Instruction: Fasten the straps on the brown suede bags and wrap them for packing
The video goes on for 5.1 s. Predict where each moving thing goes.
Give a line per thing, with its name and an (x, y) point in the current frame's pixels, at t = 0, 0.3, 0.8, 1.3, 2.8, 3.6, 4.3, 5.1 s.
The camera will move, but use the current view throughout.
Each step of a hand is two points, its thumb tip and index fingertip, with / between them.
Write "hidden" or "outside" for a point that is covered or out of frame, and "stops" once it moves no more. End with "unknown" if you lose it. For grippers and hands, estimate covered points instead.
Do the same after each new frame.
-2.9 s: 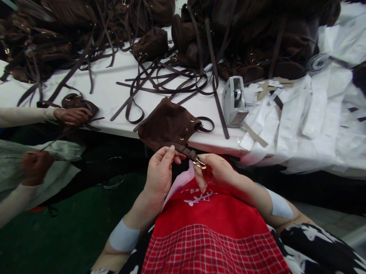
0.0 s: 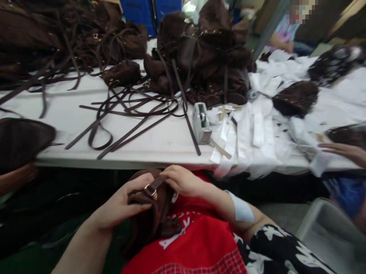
brown suede fringed bag with straps: (150, 209) (161, 197) (161, 200) (177, 197) (206, 186) (213, 187) (220, 186) (218, 186)
blue lighter: hidden hidden hidden (234, 129) hidden (232, 190) (238, 197) (234, 195)
left hand: (156, 204)/(158, 199) (166, 196)/(171, 184) (176, 203)/(183, 194) (193, 206)/(199, 200) (219, 206)/(222, 208) (229, 204)/(233, 205) (235, 202)/(235, 202) (233, 203)/(234, 201)
right hand: (165, 183)/(159, 181) (178, 181)/(172, 179) (214, 134)/(214, 134) (233, 128)/(228, 128) (226, 191)/(231, 206) (234, 191)/(230, 193) (241, 190)/(247, 206) (236, 188)/(240, 205)

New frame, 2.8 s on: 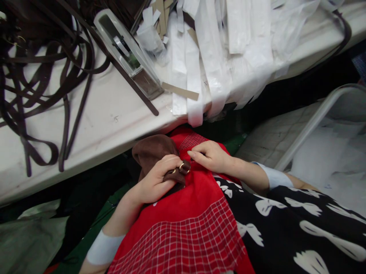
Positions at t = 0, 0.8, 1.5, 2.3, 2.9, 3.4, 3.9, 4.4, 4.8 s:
brown suede fringed bag with straps: (158, 161) (166, 158) (176, 154) (173, 155) (142, 166) (125, 169) (125, 170) (125, 164) (124, 175)
blue lighter: hidden (203, 143) (210, 149) (205, 149) (176, 152) (167, 193) (171, 191) (175, 179) (171, 75)
left hand: (179, 176)/(186, 175) (193, 168)/(199, 165) (200, 162)/(204, 160) (197, 164)/(202, 159) (154, 185)/(161, 183) (141, 174)/(135, 168) (141, 177)/(143, 174) (139, 171)/(142, 174) (125, 175)/(127, 182)
right hand: (188, 153)/(201, 164) (203, 145)/(199, 149) (211, 141)/(221, 155) (204, 142)/(214, 157) (168, 172)/(167, 164) (155, 184)/(160, 182) (151, 194)/(161, 185) (158, 183)/(162, 176) (163, 80)/(164, 78)

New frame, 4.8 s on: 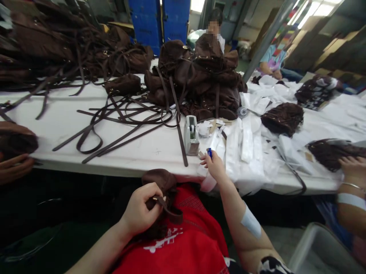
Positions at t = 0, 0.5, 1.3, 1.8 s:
brown suede fringed bag with straps: (160, 198) (103, 182) (150, 138) (153, 140)
blue lighter: (210, 153) (200, 143) stops
left hand: (161, 198)/(158, 206) (85, 189)/(72, 201) (163, 167)/(166, 155) (148, 172)/(147, 168)
right hand: (207, 154)/(205, 152) (204, 143)/(205, 145) (206, 142)/(210, 139) (173, 164)/(176, 164)

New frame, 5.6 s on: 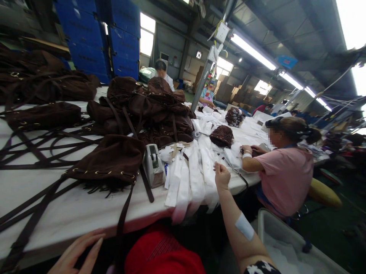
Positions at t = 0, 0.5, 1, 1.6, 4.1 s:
right hand: (217, 163)/(214, 165) (214, 174)/(214, 171) (207, 173)/(206, 172) (196, 179)/(197, 183) outside

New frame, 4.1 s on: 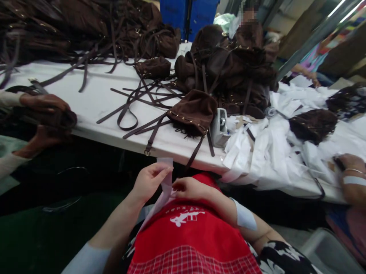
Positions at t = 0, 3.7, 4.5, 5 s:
brown suede fringed bag with straps: (193, 113) (192, 114) (208, 139) (201, 143)
white wrapping paper strip: (165, 174) (150, 189) (204, 138) (199, 126)
left hand: (171, 169)/(171, 170) (150, 190)/(147, 196) (203, 137)/(212, 124) (212, 131)/(204, 140)
right hand: (177, 188)/(179, 185) (202, 139)/(198, 139) (220, 134)/(213, 141) (221, 134)/(215, 132)

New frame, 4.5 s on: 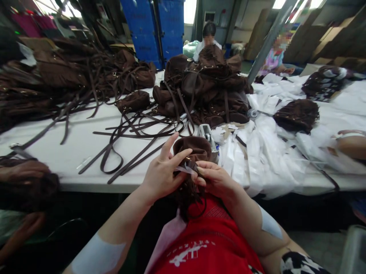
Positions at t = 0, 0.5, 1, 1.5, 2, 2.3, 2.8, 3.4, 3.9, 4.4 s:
brown suede fringed bag with straps: (192, 167) (187, 174) (190, 175) (197, 175) (196, 178) (195, 177) (196, 180) (209, 181) (213, 181) (213, 181)
blue lighter: hidden hidden hidden (225, 146) (217, 145) (218, 142) (241, 137) (246, 187) (251, 199) (247, 205)
white wrapping paper strip: (186, 170) (175, 162) (184, 160) (194, 167) (199, 171) (199, 171) (205, 174) (221, 185) (224, 189) (225, 194)
left hand: (185, 168)/(191, 152) (189, 164)/(184, 175) (198, 166)/(198, 162) (208, 176)/(204, 177) (212, 181)/(206, 181) (213, 181)/(208, 181) (216, 182)/(211, 186) (233, 196)/(227, 198) (233, 202)/(229, 201) (235, 207)/(230, 207)
right hand: (197, 166)/(193, 174) (199, 164)/(195, 160) (198, 165)/(196, 153) (221, 156)/(218, 154) (215, 150)/(216, 146) (217, 145)/(217, 145) (238, 136)/(236, 136) (246, 191)/(234, 194) (239, 202)/(237, 204) (239, 196)/(242, 215)

